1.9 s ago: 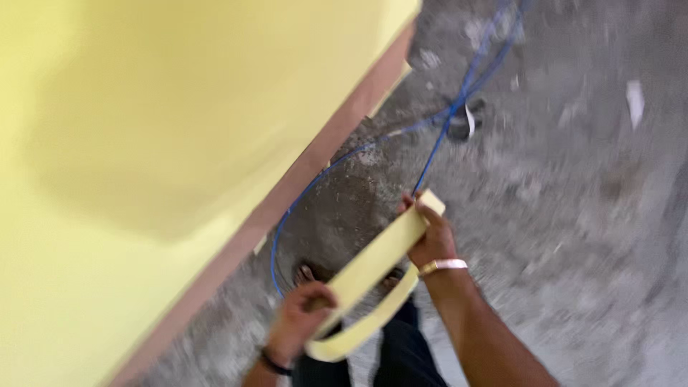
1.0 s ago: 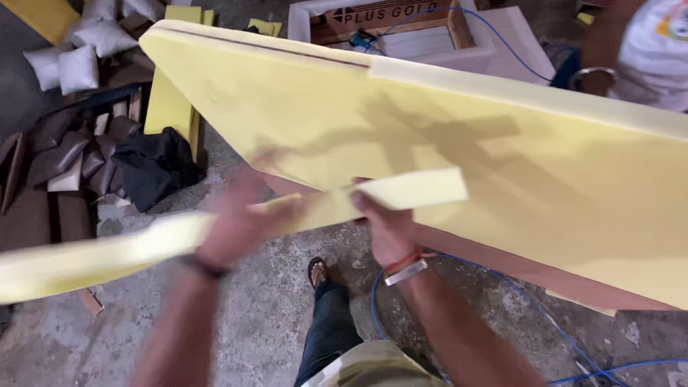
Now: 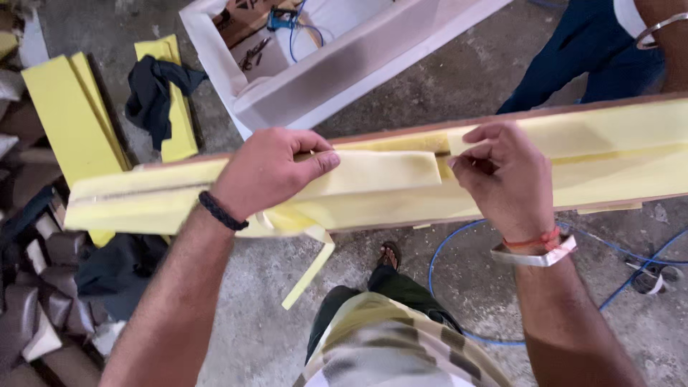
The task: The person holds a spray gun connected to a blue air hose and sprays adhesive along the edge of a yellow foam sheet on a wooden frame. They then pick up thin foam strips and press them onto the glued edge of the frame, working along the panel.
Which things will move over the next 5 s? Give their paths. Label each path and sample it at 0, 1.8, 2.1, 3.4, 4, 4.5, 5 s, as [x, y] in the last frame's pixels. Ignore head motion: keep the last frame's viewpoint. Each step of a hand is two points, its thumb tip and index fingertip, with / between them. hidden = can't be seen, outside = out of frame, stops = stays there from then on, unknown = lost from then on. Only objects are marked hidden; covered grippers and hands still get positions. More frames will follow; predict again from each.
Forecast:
long thin yellow foam strip: [328, 183] [231, 267] [158, 274] [227, 258] [253, 268] [364, 158] [381, 166]
left hand: [334, 160]/[329, 156] [199, 270]/[157, 244] [86, 273]/[96, 260] [194, 278]/[186, 239] [249, 249]/[255, 237] [377, 130]/[378, 130] [384, 142]/[383, 142]
right hand: [450, 157]/[463, 142] [266, 272]/[265, 248] [283, 306]/[280, 274] [350, 282]/[354, 252] [367, 248]/[363, 236] [483, 137]/[479, 143] [457, 147]/[463, 149]

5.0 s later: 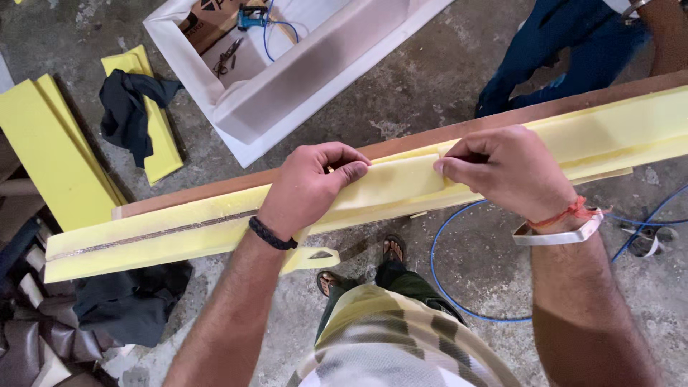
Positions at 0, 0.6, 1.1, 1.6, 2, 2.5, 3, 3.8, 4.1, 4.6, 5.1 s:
long thin yellow foam strip: [365, 191] [386, 185] [386, 185] [376, 184] [286, 214] [272, 202] [273, 203] [153, 226] [165, 220] [180, 221] [163, 231]
left hand: [366, 167]/[365, 165] [375, 171]/[367, 166] [374, 173]/[365, 169] [374, 166]/[362, 157] [244, 228]/[247, 198] [235, 206]/[235, 197] [252, 204]/[249, 196] [84, 242]/[82, 223] [120, 227]/[119, 216] [129, 230]/[124, 217] [125, 241]/[123, 218]
right hand: [442, 164]/[449, 163] [441, 164]/[455, 161] [438, 158]/[467, 156] [411, 175]/[404, 145] [390, 176]/[378, 131] [386, 178]/[375, 145] [348, 211]/[343, 158] [296, 245]/[302, 165] [286, 250]/[293, 170] [270, 254]/[269, 173] [209, 267]/[201, 196]

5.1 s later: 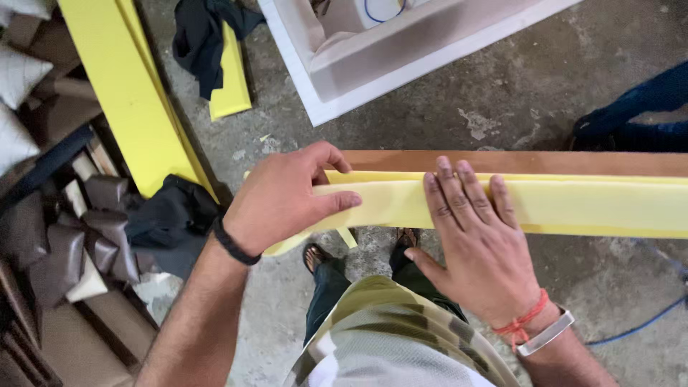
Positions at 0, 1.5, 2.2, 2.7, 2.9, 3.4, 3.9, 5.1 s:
long thin yellow foam strip: [382, 203] [309, 277] [296, 263] [289, 268] [297, 267] [291, 252] [329, 253] [321, 238]
left hand: [349, 206]/[337, 177] [280, 273]/[297, 258] [251, 256]/[274, 231] [242, 255]/[259, 239] [247, 242]/[259, 230] [307, 240]/[297, 274] [294, 232]/[286, 253] [318, 222]/[309, 243]
right hand: [413, 253]/[437, 174] [226, 287]/[258, 292] [234, 252]/[251, 241] [248, 249]/[255, 240] [256, 251]/[260, 239] [284, 236]/[288, 231] [296, 234]/[298, 230] [322, 230]/[319, 228]

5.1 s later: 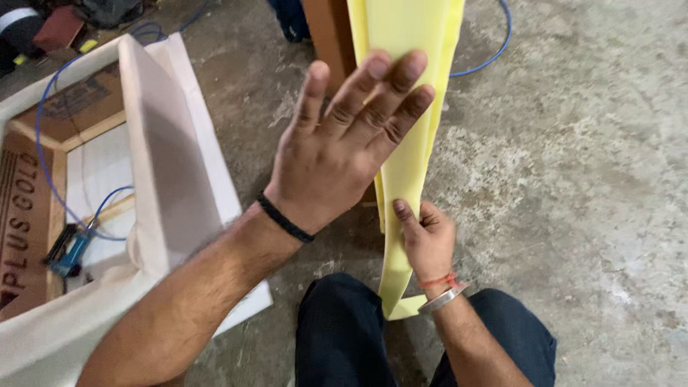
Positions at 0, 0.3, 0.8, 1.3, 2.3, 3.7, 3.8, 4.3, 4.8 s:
long thin yellow foam strip: [406, 161] [400, 190] [397, 196] [396, 208] [398, 217] [392, 301] [391, 305] [456, 295] [603, 380]
left hand: [362, 120]/[411, 97] [376, 181]/[405, 160] [383, 231]/[407, 212] [383, 263]/[398, 238] [408, 238]/[405, 234] [375, 229]/[374, 229] [383, 235]/[383, 233] [449, 317]/[460, 321] [446, 321]/[444, 323]
right hand: [397, 202]/[396, 218] [391, 219]/[392, 227] [395, 240]/[396, 242] [396, 234]/[398, 237] [398, 239]/[398, 237] [402, 238]/[414, 246] [410, 236]/[418, 248] [512, 250]/[496, 256] outside

